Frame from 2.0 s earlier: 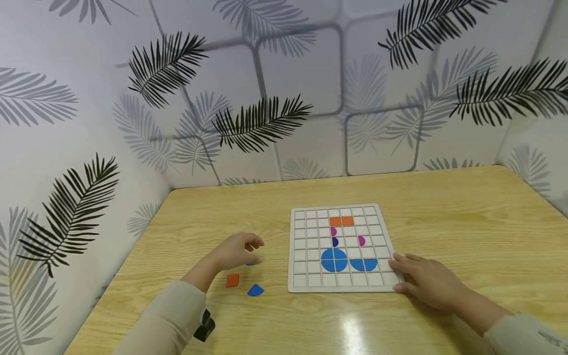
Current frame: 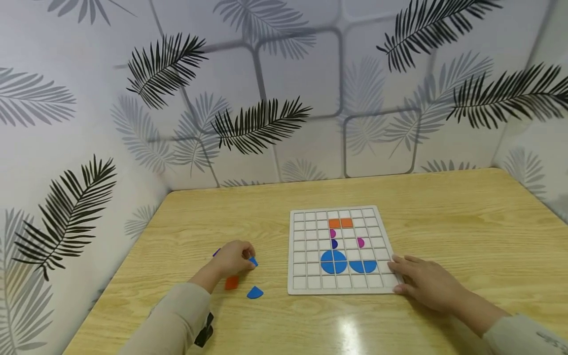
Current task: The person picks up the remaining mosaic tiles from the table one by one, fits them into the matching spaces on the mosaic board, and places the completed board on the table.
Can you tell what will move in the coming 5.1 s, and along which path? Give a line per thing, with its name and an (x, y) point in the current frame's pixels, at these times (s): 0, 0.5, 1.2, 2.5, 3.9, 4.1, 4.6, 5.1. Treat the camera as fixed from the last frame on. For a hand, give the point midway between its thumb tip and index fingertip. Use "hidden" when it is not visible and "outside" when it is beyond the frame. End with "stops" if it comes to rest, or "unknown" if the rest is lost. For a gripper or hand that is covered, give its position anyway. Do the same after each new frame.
blue quarter-circle tile: (253, 261) (253, 261) (251, 262) (260, 258) (317, 245) (323, 242) (337, 243) (348, 247)
left hand: (259, 255) (257, 256) (255, 257) (262, 249) (317, 236) (322, 234) (333, 234) (345, 236)

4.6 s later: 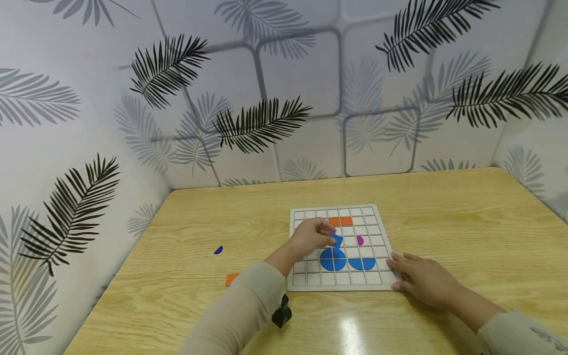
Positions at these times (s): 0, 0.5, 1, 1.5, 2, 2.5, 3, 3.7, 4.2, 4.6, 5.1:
blue quarter-circle tile: (336, 241) (347, 244) (354, 251) stops
left hand: (333, 232) (344, 234) (353, 241) (352, 243) (351, 243) (351, 243) (345, 233) (319, 234) (289, 246) (269, 260) (262, 275)

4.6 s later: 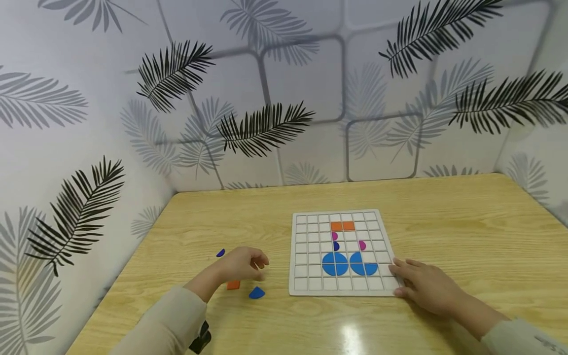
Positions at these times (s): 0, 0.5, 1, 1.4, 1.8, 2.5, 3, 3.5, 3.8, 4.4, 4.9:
blue quarter-circle tile: (257, 293) (257, 293) (258, 292) (259, 291) (259, 291) (258, 288) (276, 277) (301, 269) (316, 266) (338, 254) (349, 254)
left hand: (271, 263) (264, 278) (264, 281) (263, 281) (263, 282) (263, 276) (279, 266) (304, 261) (319, 256) (338, 248) (346, 243)

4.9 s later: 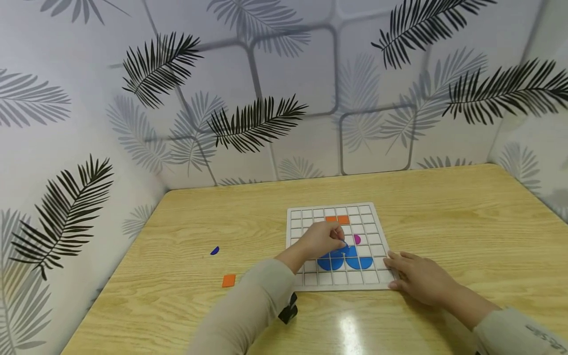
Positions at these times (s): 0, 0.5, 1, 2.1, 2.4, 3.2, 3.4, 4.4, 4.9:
blue quarter-circle tile: (343, 249) (357, 249) (364, 251) stops
left hand: (341, 238) (352, 239) (357, 240) (357, 243) (358, 243) (357, 240) (352, 236) (303, 228) (269, 231)

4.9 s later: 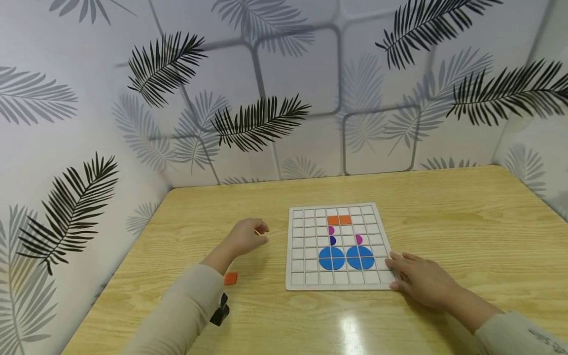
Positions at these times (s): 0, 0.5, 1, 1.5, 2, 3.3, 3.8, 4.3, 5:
dark blue semicircle tile: hidden hidden hidden (219, 247) (221, 248) (229, 247) (257, 242) (284, 236) (316, 230)
left hand: (272, 230) (248, 233) (234, 234) (227, 240) (228, 244) (236, 239) (262, 233) (287, 229) (316, 222)

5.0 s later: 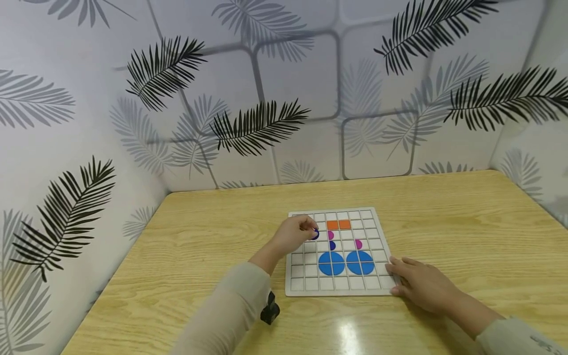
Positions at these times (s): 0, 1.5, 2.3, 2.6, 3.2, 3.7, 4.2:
dark blue semicircle tile: (316, 235) (358, 232) stops
left hand: (315, 227) (354, 223) (354, 225) stops

